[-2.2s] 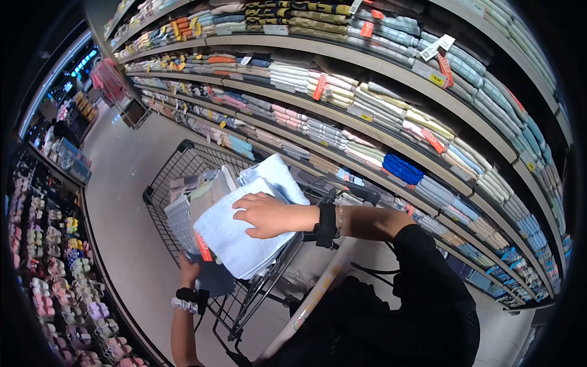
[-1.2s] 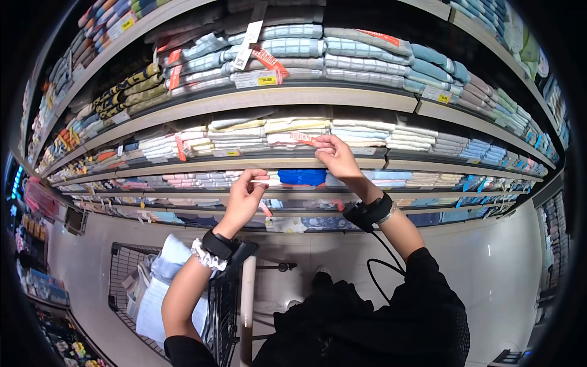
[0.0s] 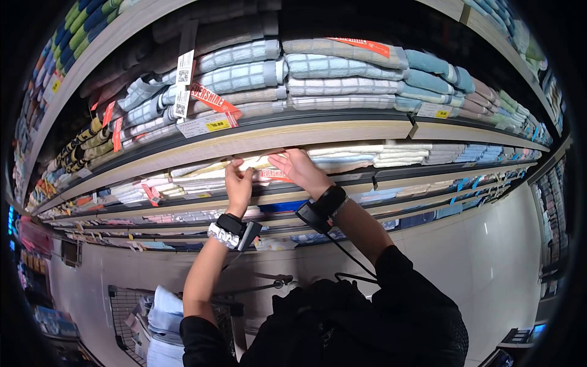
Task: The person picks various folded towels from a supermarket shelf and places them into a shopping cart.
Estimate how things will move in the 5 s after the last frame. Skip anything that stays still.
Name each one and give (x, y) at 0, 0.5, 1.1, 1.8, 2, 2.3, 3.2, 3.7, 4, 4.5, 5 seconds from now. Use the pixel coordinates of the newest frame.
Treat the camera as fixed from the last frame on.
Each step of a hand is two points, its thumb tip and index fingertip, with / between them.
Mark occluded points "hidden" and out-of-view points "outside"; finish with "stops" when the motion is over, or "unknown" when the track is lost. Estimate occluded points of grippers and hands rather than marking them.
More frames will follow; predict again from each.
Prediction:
cream towel with yellow stripes: (263, 160) (265, 157) (277, 157) (282, 164) stops
left hand: (250, 169)/(242, 162) (259, 172)/(250, 163) (270, 175)/(266, 169) (283, 191)/(281, 190) (281, 189)/(280, 183) (285, 190)/(286, 178) (274, 185)/(278, 189) (285, 173)/(291, 175) (288, 185)/(291, 187) (256, 201)/(259, 197) (244, 178)/(257, 188)
right hand: (284, 142)/(275, 142) (287, 147)/(277, 147) (304, 152)/(293, 154) (289, 191)/(282, 187) (291, 189)/(285, 187) (290, 198)/(287, 191) (301, 196)/(301, 194) (314, 183)/(313, 185) (327, 166)/(333, 166) (304, 189)/(304, 175) (277, 186)/(272, 187)

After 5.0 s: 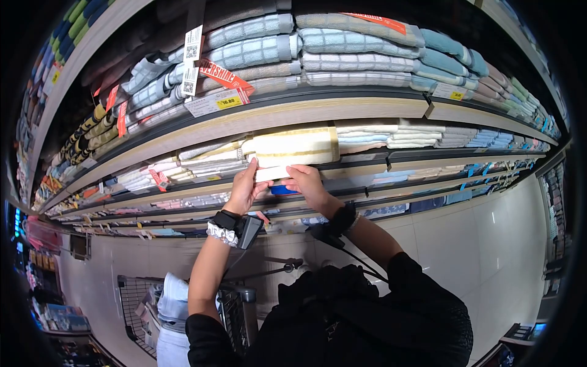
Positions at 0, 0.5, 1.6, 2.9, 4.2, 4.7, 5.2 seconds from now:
cream towel with yellow stripes: (293, 147) (292, 147) (300, 153) (153, 281) (151, 342) (148, 327) (148, 327)
left hand: (255, 159)/(268, 169) (259, 157)/(265, 162) (259, 172)/(268, 173) (140, 334)/(146, 321) (155, 365)/(154, 359) (127, 364)/(123, 357) (190, 237)/(190, 222)
right hand: (289, 167)/(283, 168) (315, 157)/(313, 161) (332, 143)/(326, 139) (155, 301)/(147, 283) (151, 337)/(152, 330) (144, 286)/(145, 274) (302, 156)/(297, 148)

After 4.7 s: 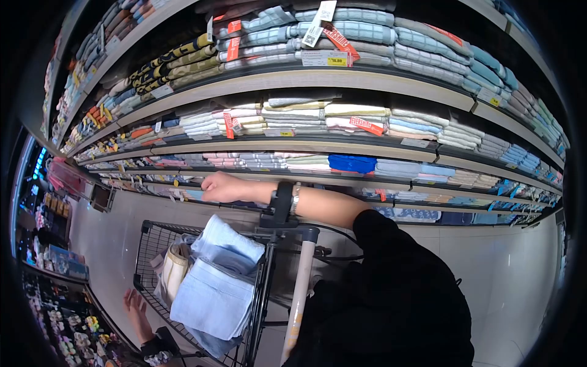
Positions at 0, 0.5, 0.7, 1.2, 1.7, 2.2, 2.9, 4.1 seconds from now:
left hand: (133, 296)/(131, 290) (281, 149)/(284, 138) (344, 130)/(345, 123) (373, 112)/(373, 103) (346, 112)/(344, 99) (342, 109)/(340, 96) (352, 114)/(355, 95) (354, 122)/(351, 120)
right hand: (202, 201)/(204, 193) (381, 112)/(375, 108) (397, 115)/(393, 113) (405, 111)/(400, 111) (389, 104)/(382, 106) (368, 94)/(363, 94) (375, 97)/(369, 95) (374, 138)/(372, 137)

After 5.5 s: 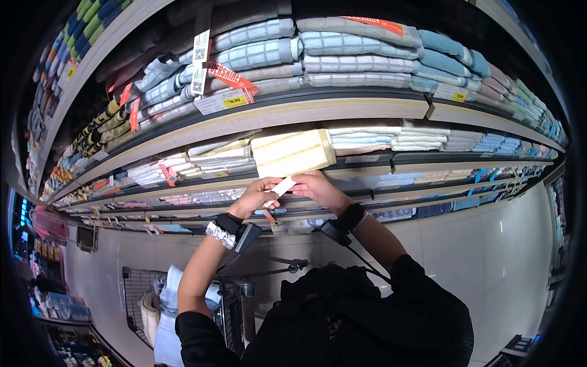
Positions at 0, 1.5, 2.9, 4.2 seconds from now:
cream towel with yellow stripes: (293, 152) (291, 159) (295, 161) (285, 189)
left hand: (277, 196)/(282, 184) (264, 193)/(264, 173) (271, 173)/(275, 167) (259, 208)/(260, 193)
right hand: (295, 174)/(289, 176) (312, 172)/(305, 168) (335, 166)/(330, 155) (334, 164)/(318, 151)

